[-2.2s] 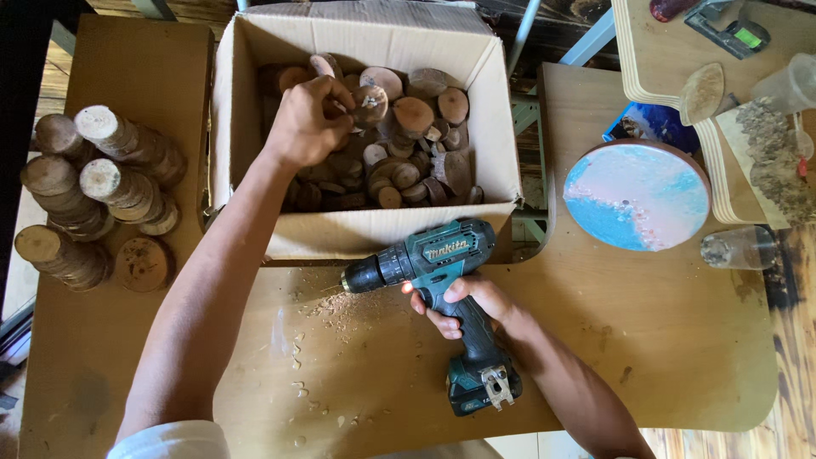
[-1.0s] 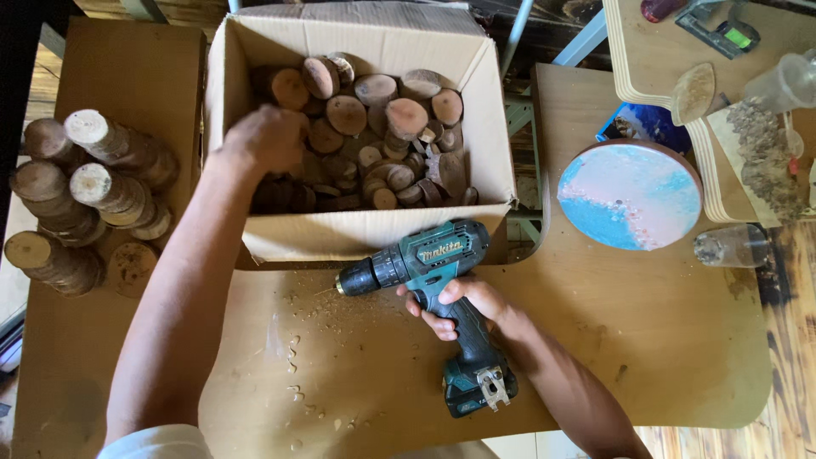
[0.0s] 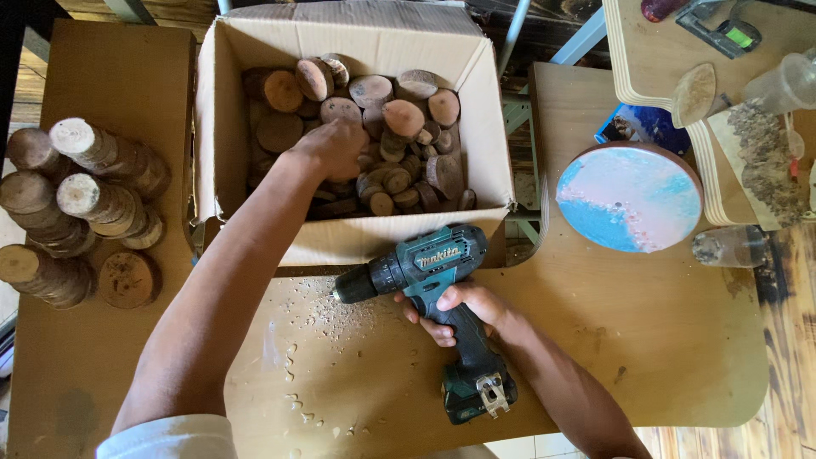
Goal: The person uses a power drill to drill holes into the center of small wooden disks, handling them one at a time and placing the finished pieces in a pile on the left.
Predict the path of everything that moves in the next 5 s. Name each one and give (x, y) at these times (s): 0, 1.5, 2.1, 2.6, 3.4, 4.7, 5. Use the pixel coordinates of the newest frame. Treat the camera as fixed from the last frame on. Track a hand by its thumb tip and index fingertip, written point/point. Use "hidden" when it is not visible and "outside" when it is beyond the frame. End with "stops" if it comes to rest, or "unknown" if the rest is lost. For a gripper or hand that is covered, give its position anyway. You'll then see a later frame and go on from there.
teal Makita cordless drill: (437, 269) (496, 270) (472, 269) (488, 281) (492, 280) (473, 242) (473, 244)
small pale wooden disk: hidden (326, 226) (326, 255) (327, 256) (329, 259) (316, 244) (318, 248)
left hand: (357, 164)/(353, 153) (331, 247)/(323, 240) (337, 273)/(341, 226) (321, 270)/(336, 230) (325, 271)/(336, 232) (329, 263)/(321, 231) (332, 267)/(325, 234)
right hand: (448, 304)/(409, 310) (490, 325)/(451, 289) (469, 314)/(421, 291) (479, 335)/(440, 310) (483, 333)/(443, 309) (473, 285)/(444, 281) (475, 288)/(447, 283)

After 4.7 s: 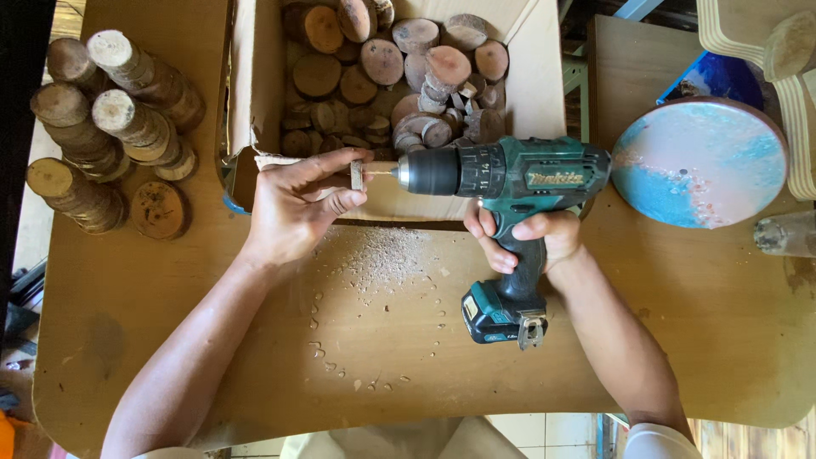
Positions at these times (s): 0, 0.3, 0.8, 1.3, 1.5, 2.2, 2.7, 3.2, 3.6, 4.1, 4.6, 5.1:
teal Makita cordless drill: (525, 187) (526, 190) (523, 192) (521, 200) (522, 198) (520, 199) (526, 200) (538, 201) (517, 215) (492, 223) stops
small pale wooden disk: (357, 175) (360, 179) (363, 181) (378, 186) (377, 183) (377, 183) (368, 178) (325, 161) (329, 168) (295, 176) outside (23, 173)
left hand: (369, 197)/(363, 162) (373, 200)/(367, 165) (374, 206)/(371, 168) (385, 209)/(382, 172) (384, 207)/(382, 169) (386, 205)/(382, 166) (374, 199)/(371, 162) (313, 168)/(343, 134) (302, 165)/(335, 147) (309, 215)/(294, 151) (22, 215)/outside (54, 183)/outside
right hand: (522, 235)/(488, 230) (524, 238)/(491, 233) (521, 242)/(491, 237) (517, 250)/(484, 242) (519, 251)/(485, 243) (516, 249)/(483, 244) (521, 248)/(488, 241) (538, 247)/(497, 236) (524, 252)/(473, 247) (503, 257)/(458, 258) (499, 262)/(464, 268) (498, 261)/(465, 267)

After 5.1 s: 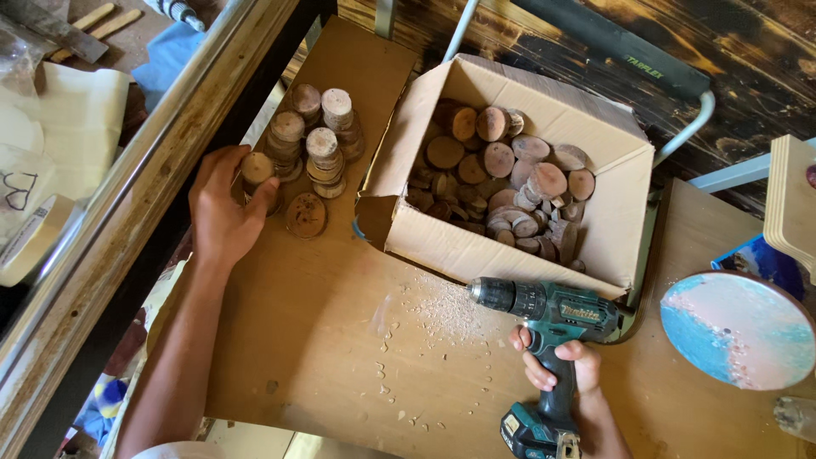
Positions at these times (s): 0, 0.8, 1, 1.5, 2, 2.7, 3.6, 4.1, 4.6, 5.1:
teal Makita cordless drill: (561, 319) (560, 318) (558, 319) (555, 320) (556, 317) (560, 319) (561, 319) (580, 325) (603, 339) (606, 344)
small pale wooden disk: hidden hidden hidden hidden (491, 157) (487, 233) (473, 263) (468, 250) (486, 268) (486, 273)
left hand: (270, 180)/(248, 149) (374, 177)/(391, 150) (462, 183)/(476, 165) (441, 196)/(431, 183) (491, 168)/(480, 161) (482, 252)/(476, 235) (474, 263)/(483, 247) (467, 268)/(469, 231) (476, 281)/(486, 253) (473, 280)/(490, 257)
right hand: (563, 352)/(528, 346) (563, 354)/(522, 345) (558, 353)/(518, 340) (556, 353)/(514, 342) (557, 352)/(516, 340) (562, 350)/(518, 334) (560, 350)/(517, 332) (569, 362)/(535, 338) (586, 377)/(551, 344) (586, 382)/(555, 349)

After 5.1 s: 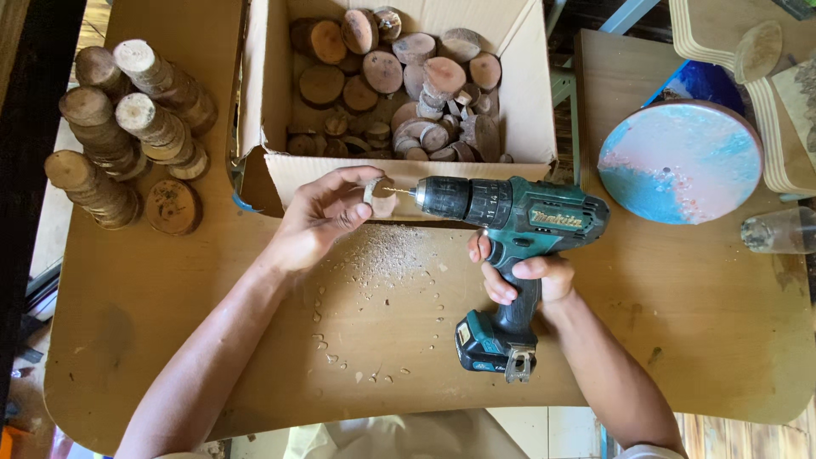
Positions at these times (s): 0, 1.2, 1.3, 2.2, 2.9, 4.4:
teal Makita cordless drill: (530, 226) (520, 204) (517, 203) (517, 206) (511, 200) (503, 199)
small pale wooden disk: (379, 196) (354, 180) (349, 178) (353, 178) (349, 176) (352, 186)
left hand: (366, 209)/(377, 177) (340, 193)/(353, 163) (337, 191)/(351, 158) (339, 189)/(350, 157) (352, 201)/(344, 155) (356, 207)/(355, 168)
right hand: (520, 273)/(483, 251) (511, 257)/(470, 236) (508, 258)/(467, 237) (508, 262)/(468, 238) (506, 250)/(467, 236) (500, 243)/(471, 238)

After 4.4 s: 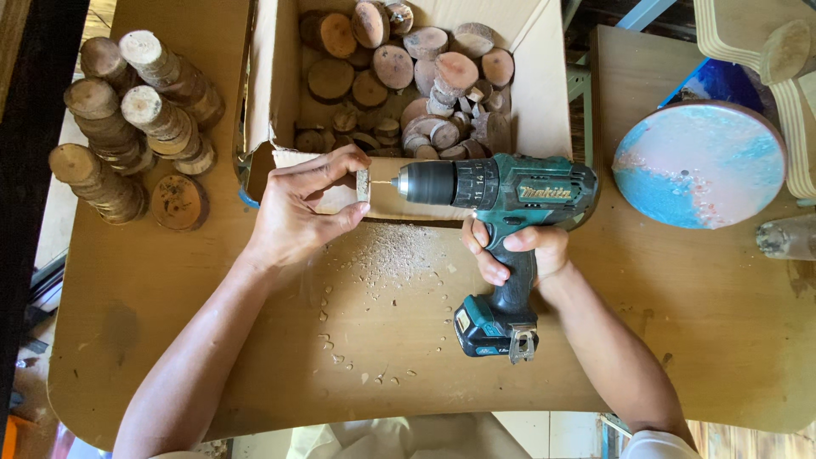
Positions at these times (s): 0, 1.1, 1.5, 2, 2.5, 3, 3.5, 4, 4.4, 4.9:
teal Makita cordless drill: (518, 201) (508, 205) (509, 206) (517, 210) (519, 213) (516, 214) (517, 215) (536, 218) (516, 226) (497, 236)
small pale wooden disk: (363, 186) (374, 192) (377, 192) (377, 191) (375, 193) (377, 193) (376, 193) (335, 168) (313, 169) (300, 181)
left hand: (367, 207)/(367, 168) (378, 217)/(381, 174) (380, 215)/(383, 173) (375, 215)/(378, 170) (374, 213)/(376, 169) (375, 212)/(380, 171) (375, 211)/(381, 171) (326, 196)/(331, 143) (281, 180)/(309, 128) (294, 211)/(287, 157)
right hand: (514, 247)/(483, 241) (503, 251)/(475, 244) (507, 252)/(477, 246) (511, 256)/(481, 249) (514, 258)/(486, 253) (508, 258)/(481, 251) (511, 261)/(483, 254) (531, 265)/(498, 253) (517, 272)/(479, 265) (503, 276)/(467, 273)

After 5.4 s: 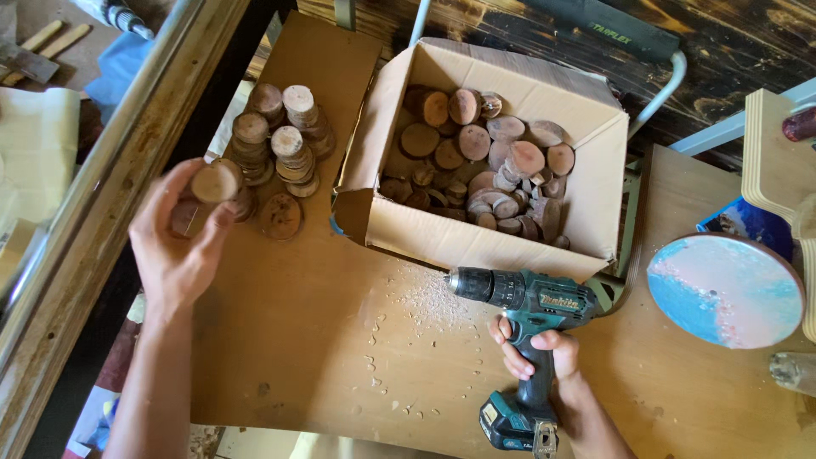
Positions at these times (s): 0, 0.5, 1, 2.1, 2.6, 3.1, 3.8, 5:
teal Makita cordless drill: (541, 309) (539, 307) (540, 307) (534, 306) (534, 303) (540, 302) (543, 307) (595, 325)
small pale wooden disk: (214, 185) (211, 168) (221, 169) stops
small pale wooden disk: hidden hidden hidden hidden hidden (477, 176) (453, 217) (480, 256)
left hand: (229, 204)/(202, 163) (224, 186)/(200, 152) (234, 188)/(200, 154) (430, 172)/(431, 163) (430, 165)/(428, 167) (462, 176)/(494, 155) (440, 217)/(465, 191) (474, 262)/(491, 237)
right hand: (540, 344)/(508, 337) (538, 342)/(506, 337) (539, 341)/(507, 336) (538, 340)/(488, 315) (537, 338)/(488, 316) (547, 335)/(502, 332) (545, 336)/(507, 330) (582, 358)/(541, 320)

